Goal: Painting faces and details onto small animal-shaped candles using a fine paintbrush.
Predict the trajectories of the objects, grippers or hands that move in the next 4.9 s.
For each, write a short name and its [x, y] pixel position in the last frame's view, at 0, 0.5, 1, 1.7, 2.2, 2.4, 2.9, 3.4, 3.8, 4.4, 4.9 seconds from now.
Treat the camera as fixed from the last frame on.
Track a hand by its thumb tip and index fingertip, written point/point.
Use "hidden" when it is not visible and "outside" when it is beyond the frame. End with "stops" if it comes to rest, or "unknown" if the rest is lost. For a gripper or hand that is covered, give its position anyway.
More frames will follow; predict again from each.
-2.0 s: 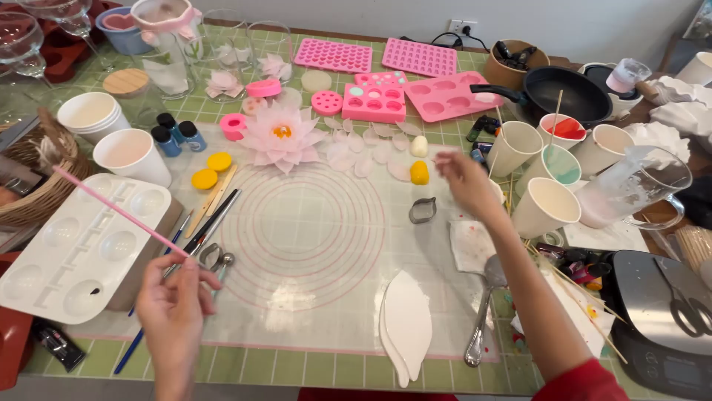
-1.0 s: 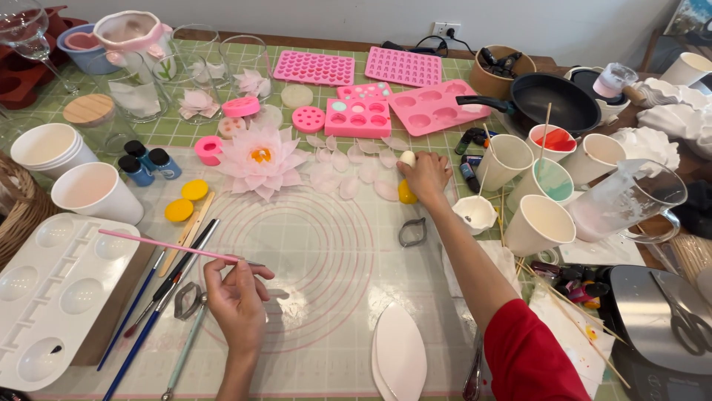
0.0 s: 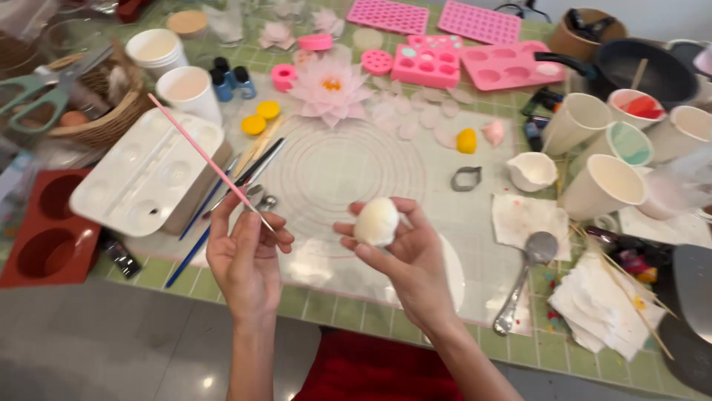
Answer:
pink fine paintbrush: [211, 163] [86, 242] [46, 220] [71, 213] [37, 228] [76, 229] [258, 210] [270, 220] [280, 222] [295, 221] [298, 222]
small white ghost-shaped candle: [376, 222] [318, 229] [316, 235] [316, 234] [322, 231] [329, 229] [365, 204] [367, 192] stops
left hand: [251, 219]/[242, 193] [166, 232]/[149, 225] [98, 207]/[108, 208] [115, 200]/[117, 205] [91, 208]/[103, 206] [111, 212]/[133, 210] [318, 197]/[327, 191] [332, 209]/[338, 199] [338, 205]/[344, 199] [348, 200]/[349, 198] [349, 199]/[350, 198]
right hand: [359, 248]/[375, 204] [338, 213]/[312, 214] [342, 217]/[314, 219] [346, 213]/[316, 218] [350, 216]/[323, 210] [358, 212]/[325, 207] [398, 193]/[359, 187] stops

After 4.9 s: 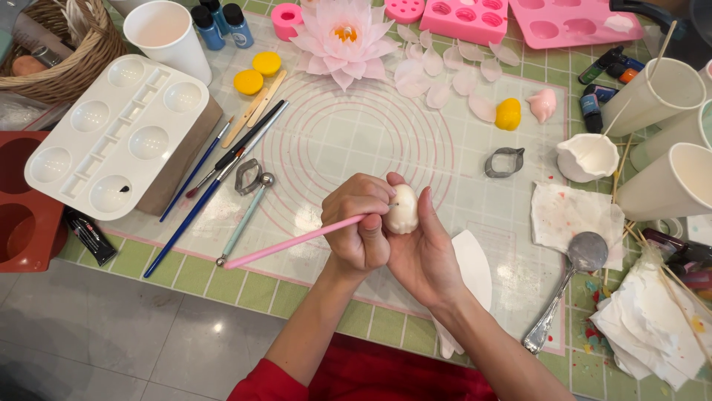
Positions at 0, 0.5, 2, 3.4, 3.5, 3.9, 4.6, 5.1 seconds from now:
pink fine paintbrush: [311, 235] [315, 239] [320, 239] stops

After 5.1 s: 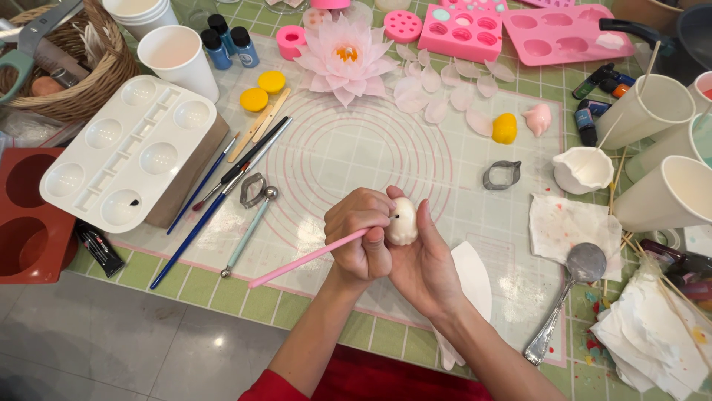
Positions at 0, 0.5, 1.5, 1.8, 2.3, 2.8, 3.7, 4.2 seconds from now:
pink fine paintbrush: [324, 250] [326, 250] [294, 244] [94, 246] [38, 222] [53, 212] [279, 170] [308, 174]
small white ghost-shaped candle: [403, 221] [403, 221] [400, 223] [400, 228] [400, 231] [402, 230] [409, 228] [425, 222]
left hand: [384, 223]/[384, 220] [384, 225]/[384, 220] [361, 234]/[370, 220] [158, 209]/[186, 206] [94, 206]/[102, 213] [103, 200]/[107, 204] [342, 178]/[344, 184] [388, 183]/[383, 182]
right hand: [429, 203]/[387, 191] [429, 204]/[388, 191] [428, 204]/[388, 192] [427, 207]/[389, 196] [420, 212]/[390, 199] [424, 210]/[393, 199] [435, 216]/[401, 198] [449, 209]/[413, 188]

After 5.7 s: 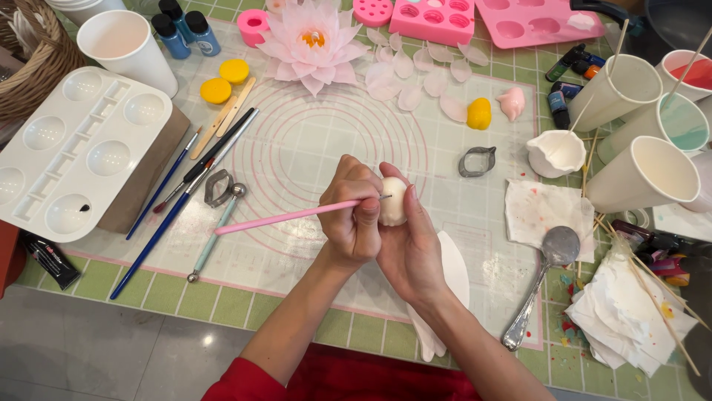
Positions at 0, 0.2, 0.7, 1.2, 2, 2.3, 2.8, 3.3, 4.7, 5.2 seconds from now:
pink fine paintbrush: [305, 213] [308, 212] [310, 213] [310, 210] [312, 214] [311, 213] [312, 214] [316, 214] [337, 180] [376, 186]
small white ghost-shaped candle: [393, 202] [392, 202] [394, 202] [395, 202] [394, 204] [394, 203] [393, 204] [395, 203] [415, 212] [411, 230]
left hand: [377, 198]/[376, 195] [378, 195]/[376, 195] [379, 196]/[377, 197] [379, 197]/[379, 196] [382, 195]/[380, 196] [380, 198]/[378, 197] [380, 198]/[377, 198] [383, 198]/[381, 199] [411, 262]/[363, 175] [397, 252]/[384, 203]
right hand: [416, 190]/[384, 167] [416, 189]/[383, 168] [417, 189]/[383, 168] [417, 190]/[383, 168] [415, 190]/[383, 169] [415, 190]/[383, 168] [416, 191]/[383, 170] [416, 190]/[384, 170] [449, 191]/[409, 170] [454, 202]/[390, 192]

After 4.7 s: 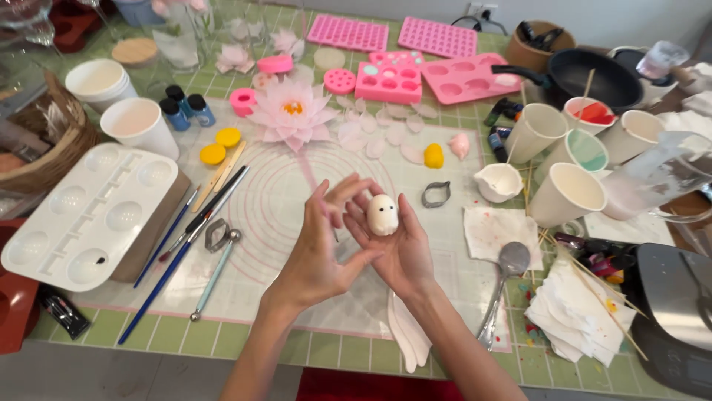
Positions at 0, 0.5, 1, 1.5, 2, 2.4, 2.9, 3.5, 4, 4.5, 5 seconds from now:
pink fine paintbrush: [314, 187] [348, 195] [298, 177] [329, 144] [434, 77] [507, 30] outside outside outside outside [433, 19]
small white ghost-shaped candle: [383, 215] [377, 220] [319, 225] [296, 250] stops
small glass pot with wooden handle: [662, 58] [662, 58] [662, 58] [662, 58] [662, 58] [662, 58] [662, 58] [662, 58] [679, 53] outside [708, 19]
left hand: [380, 249]/[332, 180] [373, 252]/[355, 207] [319, 253]/[298, 209] [322, 187]/[326, 179] [444, 164]/[440, 169] [526, 64]/[523, 90] outside/[643, 3] outside/[606, 11] outside/[599, 4] outside/[575, 0] [461, 76]/[459, 111]
right hand: [408, 196]/[375, 183] [412, 203]/[360, 202] [467, 175]/[436, 170] outside [679, 135]/[679, 141] [636, 126]/[640, 123] [628, 119]/[638, 121] [644, 116]/[665, 106] [674, 86]/[671, 94] outside outside

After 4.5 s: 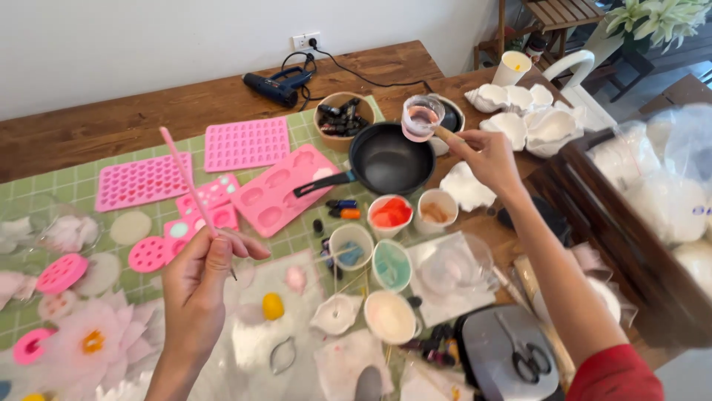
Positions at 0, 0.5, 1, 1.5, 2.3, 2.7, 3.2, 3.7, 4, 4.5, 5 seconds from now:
pink fine paintbrush: [198, 203] outside outside outside outside outside outside outside outside outside outside
small white ghost-shaped candle: outside outside outside outside [180, 386] [202, 382] [260, 377] [262, 369] stops
small glass pot with wooden handle: [422, 118] [348, 285] [279, 387] [297, 358] [321, 366] stops
left hand: [224, 238]/[243, 256] outside outside outside outside outside outside outside outside outside outside
right hand: [452, 139]/[452, 136] [414, 302]/[412, 281] outside/[329, 383] outside/[342, 373] outside outside outside outside outside outside outside

